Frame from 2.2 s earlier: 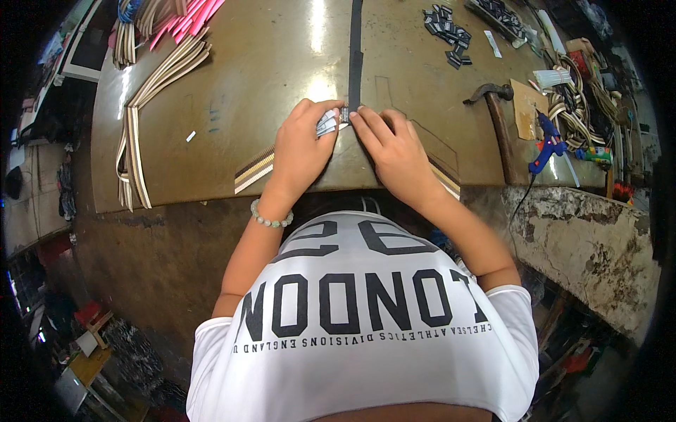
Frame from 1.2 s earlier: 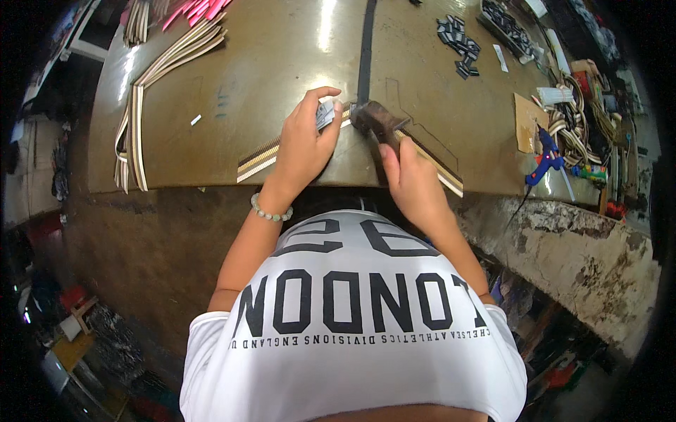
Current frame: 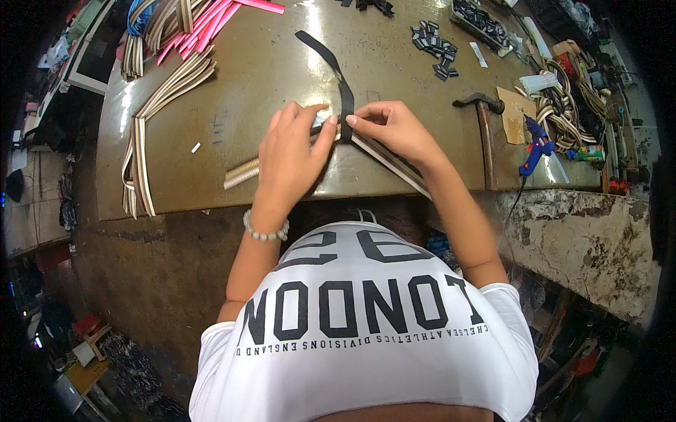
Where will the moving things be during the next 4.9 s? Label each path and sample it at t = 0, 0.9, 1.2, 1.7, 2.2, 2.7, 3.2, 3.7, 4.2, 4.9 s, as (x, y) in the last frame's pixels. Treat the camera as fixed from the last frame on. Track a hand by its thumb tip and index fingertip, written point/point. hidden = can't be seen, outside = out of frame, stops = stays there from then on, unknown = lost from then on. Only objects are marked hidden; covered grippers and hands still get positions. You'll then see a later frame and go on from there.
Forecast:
blue hot glue gun: (539, 146) (539, 146) (539, 146) (541, 145) (409, 98) (405, 115) (536, 122) (536, 137) stops
black ribbon strip: (344, 90) (351, 158) (352, 158) (349, 156) (353, 149) (352, 150) (351, 155) stops
bunch of black-and-white labels: (319, 122) (327, 134) (332, 140) (326, 143) (327, 140) (328, 139) (299, 129) (327, 139) (310, 147) (326, 154)
black-and-white fabric label: hidden hidden hidden hidden hidden hidden hidden (339, 133) (360, 137) (363, 143)
left hand: (335, 120)/(328, 112) (333, 134)/(330, 122) (331, 141)/(343, 120) (333, 132)/(334, 118) (328, 139)/(336, 123) (328, 139)/(336, 121) (314, 118)/(314, 109) (317, 112)/(337, 93) (342, 141)/(341, 136) (357, 147)/(355, 142)
right hand: (349, 124)/(349, 127) (353, 148)/(348, 138) (365, 170)/(347, 157) (541, 151)/(550, 168) (405, 110)/(422, 83) (400, 130)/(415, 98) (527, 119)/(534, 122) (348, 147)/(343, 136) (375, 139)/(375, 134) (369, 145)/(363, 136)

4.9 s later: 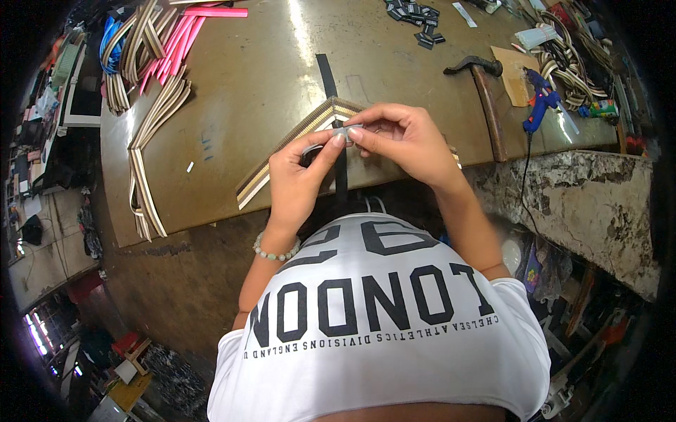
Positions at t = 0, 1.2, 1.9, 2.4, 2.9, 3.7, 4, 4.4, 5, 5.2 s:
claw hammer with wooden handle: (486, 96) (486, 96) (486, 96) (486, 96) (486, 96) (378, 126) (353, 136) (498, 91) (493, 98) (493, 98)
V-shaped brown striped strap: (334, 108) (336, 107) (335, 107) (335, 105) (330, 111) (309, 128) (309, 128) (314, 130) (334, 122) (279, 36)
black ribbon strip: (341, 158) (341, 158) (341, 158) (347, 135) (332, 101) (318, 76) (318, 76) (324, 72) (348, 74) (329, 26)
bunch of black-and-white labels: (311, 152) (310, 116) (313, 137) (308, 115) (322, 120) (293, 129) (280, 127) hidden hidden hidden
black-and-white fabric label: (346, 134) (338, 111) (337, 111) (344, 106) (346, 117) (346, 117) (341, 118) (334, 119) (352, 132) hidden
left hand: (340, 140)/(339, 133) (331, 110)/(316, 116) (328, 137)/(324, 124) (331, 118)/(318, 115) (335, 118)/(323, 112) (295, 122)/(293, 101) (284, 116)/(283, 102) (333, 119)/(317, 115) (312, 139)/(304, 127) (257, 70)/(256, 62)
right hand: (351, 135)/(345, 126) (344, 114)/(358, 115) (343, 115)/(355, 117) (346, 114)/(356, 106) (336, 81)/(329, 77) (383, 134)/(395, 136) (358, 142)/(380, 146) (494, 100)/(508, 105) (535, 372)/(442, 407) (528, 419)/outside

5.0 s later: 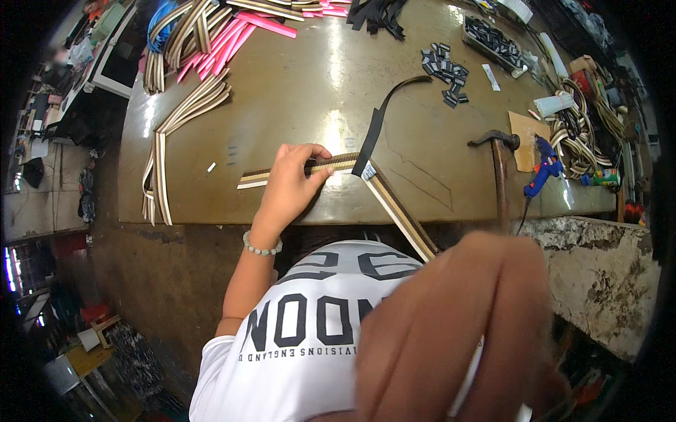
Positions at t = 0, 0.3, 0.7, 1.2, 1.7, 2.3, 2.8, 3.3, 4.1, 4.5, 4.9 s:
blue hot glue gun: (547, 167) (547, 167) (547, 167) (547, 167) (547, 167) (547, 167) (547, 167) (548, 164) (399, 132) (388, 111) (541, 121)
V-shaped brown striped strap: (361, 165) (340, 86) outside outside outside hidden hidden hidden hidden hidden hidden
black ribbon strip: (377, 118) (370, 70) outside hidden hidden hidden hidden hidden hidden hidden hidden
black ribbon strip: hidden hidden hidden (359, 12) (332, 45) (351, 105) (347, 120) (341, 118) stops
bunch of black-and-white labels: hidden hidden hidden hidden hidden (322, 196) (330, 210) (311, 178) (312, 180) (312, 179) (249, 166)
left hand: (331, 170)/(326, 158) (297, 95)/(298, 87) outside (357, 23)/(345, 21) (314, 68)/(311, 82) (344, 188)/(337, 188) (344, 208)/(337, 198) (344, 200)/(342, 171) (343, 203)/(343, 174) (343, 202)/(343, 173) (264, 156)/(249, 135)
right hand: (494, 383)/(420, 398) (488, 414)/outside (502, 417)/outside outside (385, 191)/(333, 175) (349, 17)/(347, 21) (337, 38)/(349, 32) (542, 171)/(546, 191) (395, 147)/(414, 118) (386, 124)/(400, 98) (530, 121)/(537, 124)

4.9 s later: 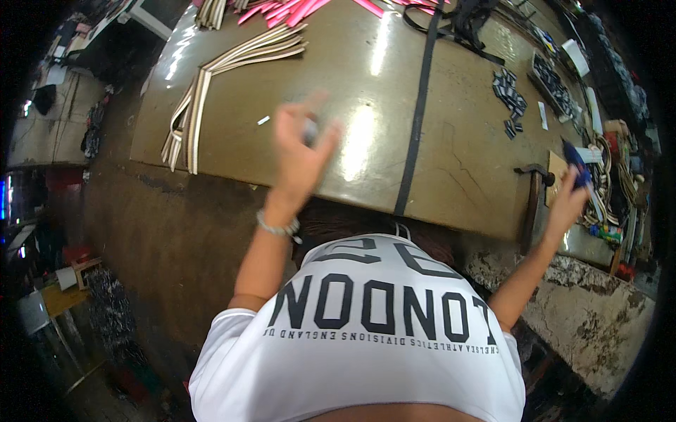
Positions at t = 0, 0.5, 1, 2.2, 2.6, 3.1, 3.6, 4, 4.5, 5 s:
blue hot glue gun: (577, 169) (574, 193) (578, 205) (578, 205) (575, 191) (474, 120) (468, 162) (578, 208) stops
V-shaped brown striped strap: hidden (202, 74) (394, 56) (411, 128) stops
bunch of black-and-white labels: (309, 130) (302, 122) (285, 105) hidden (388, 133) (389, 131) (389, 130) (389, 127) (442, 381) (465, 381)
left hand: (331, 124)/(318, 98) (204, 75)/(189, 75) (327, 80)/(324, 54) (403, 133)/(412, 123) (403, 130)/(404, 120) (402, 129)/(399, 123) (402, 128)/(400, 122) (406, 125)/(407, 116) outside outside
right hand: (568, 166)/(571, 169) (558, 194)/(562, 201) (530, 134)/(551, 110) (460, 143)/(461, 135) (569, 182)/(576, 194) (463, 126)/(479, 113) (455, 169)/(468, 150) (575, 206)/(576, 219) (507, 130)/(510, 125) (505, 142)/(505, 137)

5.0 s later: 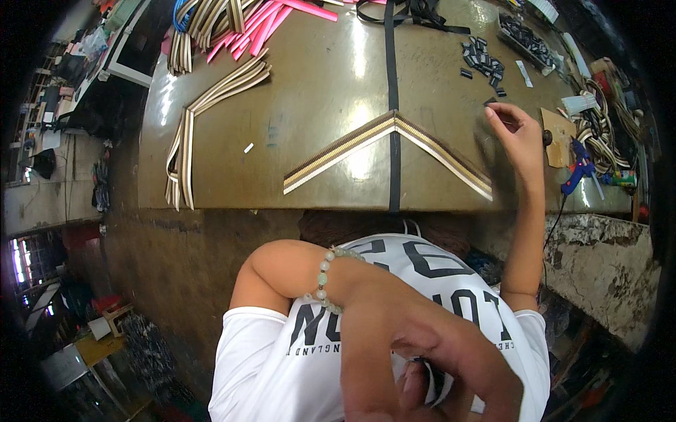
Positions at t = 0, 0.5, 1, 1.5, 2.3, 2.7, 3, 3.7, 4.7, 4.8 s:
claw hammer with wooden handle: (546, 139) (546, 139) (546, 139) (546, 139) (546, 139) (546, 139) (546, 139) (448, 142) (533, 157) (533, 157)
V-shaped brown striped strap: (394, 120) (394, 120) (394, 120) (393, 119) (393, 122) (395, 122) (395, 122) (397, 128) (407, 117) (417, 120)
black ribbon strip: (393, 97) (393, 97) (393, 97) (393, 98) (394, 84) (394, 80) (395, 80) (394, 83) (441, 83) (449, 110)
bunch of black-and-white labels: (423, 380) (391, 205) (376, 153) (370, 134) (375, 135) (380, 137) (381, 137) (358, 154) (400, 177) (405, 180)
small folded black tag: (490, 103) (401, 126) (400, 125) (402, 125) (405, 127) (405, 127) (405, 127) (405, 127) hidden hidden
left hand: outside (380, 219)/(377, 199) (387, 179)/(392, 147) (387, 135)/(381, 127) (394, 133)/(388, 115) (395, 130)/(393, 110) (395, 131)/(393, 111) (367, 143)/(366, 135) (409, 151)/(405, 148) (419, 171)/(413, 169)
right hand: (489, 111)/(489, 106) (406, 128)/(404, 119) (401, 126)/(403, 112) (401, 127)/(405, 120) (392, 93)/(394, 85) (427, 147)/(406, 131) (422, 148)/(404, 129) (443, 149)/(452, 157) (427, 138)/(420, 138) (404, 134)/(408, 142)

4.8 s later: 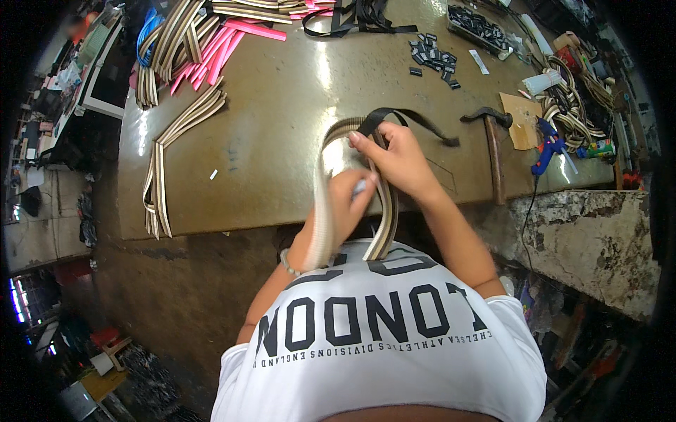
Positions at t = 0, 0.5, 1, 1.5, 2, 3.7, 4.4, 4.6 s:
V-shaped brown striped strap: (364, 127) (361, 154) (349, 133) (353, 139) (350, 142) (354, 129) stops
black ribbon strip: (396, 112) (367, 104) (353, 166) (362, 173) (363, 174) (360, 184) stops
bunch of black-and-white labels: (360, 187) (330, 153) hidden hidden hidden (310, 154) (340, 170) (337, 170)
black-and-white fabric label: hidden hidden hidden hidden hidden hidden (366, 130) (371, 151)
left hand: (372, 176)/(368, 174) (347, 146)/(339, 151) (342, 139)/(337, 130) (344, 142)/(350, 132) (338, 159)/(340, 149) (291, 130)/(304, 110) (319, 135)/(348, 122) (331, 144)/(357, 138)
right hand: (354, 142)/(361, 149) (352, 135)/(343, 115) (359, 142)/(351, 130) (377, 204)/(362, 192) (548, 141)/(555, 148) (535, 145)/(538, 166) (381, 140)/(373, 133) (389, 152)/(380, 144)

